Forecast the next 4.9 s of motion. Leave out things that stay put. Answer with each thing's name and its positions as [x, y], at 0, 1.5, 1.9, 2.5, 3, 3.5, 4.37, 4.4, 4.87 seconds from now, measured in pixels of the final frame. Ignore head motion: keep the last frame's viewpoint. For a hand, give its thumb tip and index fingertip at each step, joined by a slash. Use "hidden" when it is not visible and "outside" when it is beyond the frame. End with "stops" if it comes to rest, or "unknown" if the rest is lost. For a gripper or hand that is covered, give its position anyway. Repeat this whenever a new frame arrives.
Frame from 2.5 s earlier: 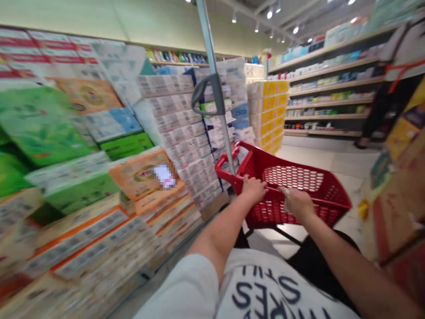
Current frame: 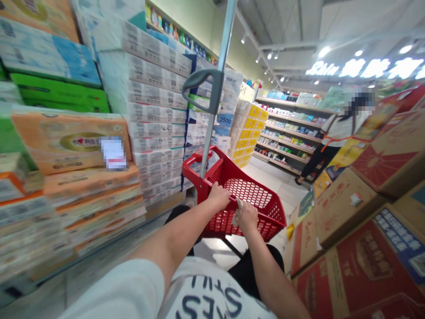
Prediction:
small beige cleaning rag: [238, 213] [239, 214] [247, 217] [255, 221] [251, 220] [245, 217] [242, 218] [242, 219] [241, 212]
left hand: [232, 201]/[228, 198] [231, 201]/[227, 198] [232, 201]/[227, 198] [231, 200]/[227, 197] [232, 202]/[228, 198] [232, 202]/[229, 199] [242, 211]/[241, 204] [242, 211]/[240, 205] [240, 209]/[238, 201]
right hand: [241, 206]/[240, 203] [242, 205]/[239, 203] [249, 209]/[247, 206] [257, 212]/[255, 210] [252, 214]/[252, 208] [246, 214]/[245, 206] [238, 205]/[237, 203] [239, 205]/[237, 204] unknown

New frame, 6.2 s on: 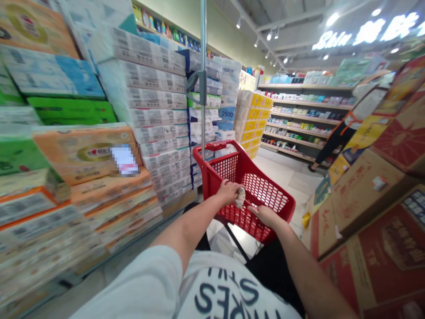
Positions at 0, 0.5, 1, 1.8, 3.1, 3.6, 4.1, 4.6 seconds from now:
small beige cleaning rag: [240, 197] [243, 203] [245, 205] [237, 198] [233, 191] [231, 185] [237, 190] [235, 192]
left hand: [238, 193]/[243, 190] [247, 196]/[241, 195] [247, 200]/[243, 200] [237, 194]/[237, 190] [236, 190]/[239, 187] [231, 195]/[237, 188] [239, 201]/[244, 195] [238, 198]/[243, 193]
right hand: [249, 207]/[255, 217] [247, 210]/[251, 216] [245, 212]/[249, 219] [245, 211]/[247, 204] [247, 210]/[246, 198] stops

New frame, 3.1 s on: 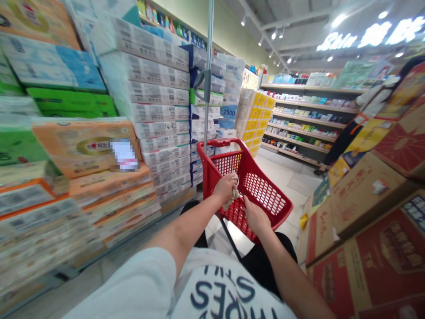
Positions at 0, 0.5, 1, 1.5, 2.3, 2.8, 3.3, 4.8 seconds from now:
red shopping cart: [243, 188] [243, 189] [244, 188] [244, 188] [244, 188] [243, 188] [246, 189] [255, 188]
left hand: [235, 188]/[239, 186] [230, 194]/[237, 186] [238, 199]/[243, 194] [238, 197]/[242, 192] [242, 200]/[245, 197] [238, 198]/[243, 193] [238, 198]/[244, 192] [239, 195]/[247, 186]

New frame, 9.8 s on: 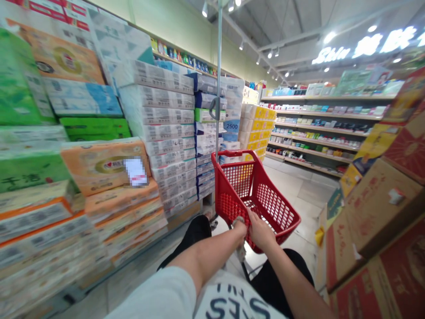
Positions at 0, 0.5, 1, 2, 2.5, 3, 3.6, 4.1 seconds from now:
red shopping cart: [252, 198] [253, 200] [252, 197] [251, 196] [256, 198] [252, 194] [250, 195] [261, 194]
small beige cleaning rag: [240, 222] [242, 226] [237, 215] [239, 216] [240, 217] [232, 205] [223, 207] [231, 200]
right hand: [253, 226]/[247, 207] [252, 225]/[248, 207] [252, 225]/[247, 207] [251, 225]/[248, 207] [246, 224]/[249, 208] [258, 229]/[264, 232] [241, 227]/[246, 229] [248, 220]/[255, 222]

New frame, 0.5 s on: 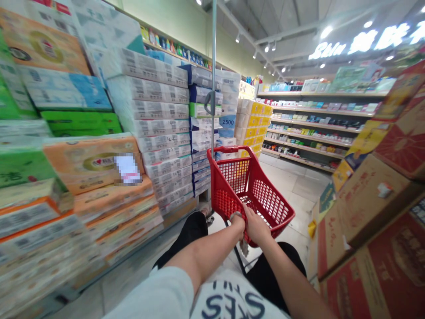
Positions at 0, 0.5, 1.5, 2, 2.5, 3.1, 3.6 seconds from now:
red shopping cart: [248, 194] [247, 191] [246, 190] [251, 193] [248, 189] [246, 189] [257, 188]
small beige cleaning rag: [238, 220] [233, 209] [235, 211] [236, 211] [228, 200] [219, 202] [227, 195]
right hand: [248, 219]/[243, 202] [247, 219]/[243, 202] [246, 219]/[243, 201] [242, 218]/[244, 202] [254, 223]/[259, 225] [236, 221]/[241, 223] [244, 214]/[251, 216]

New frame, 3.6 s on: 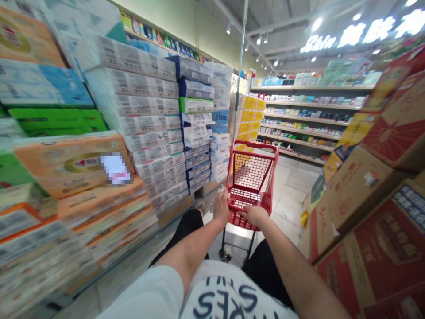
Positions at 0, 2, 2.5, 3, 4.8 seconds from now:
right hand: [239, 211]/[246, 212] [244, 203]/[249, 213] [243, 204]/[248, 214] [247, 201]/[250, 210] [249, 203]/[249, 204]

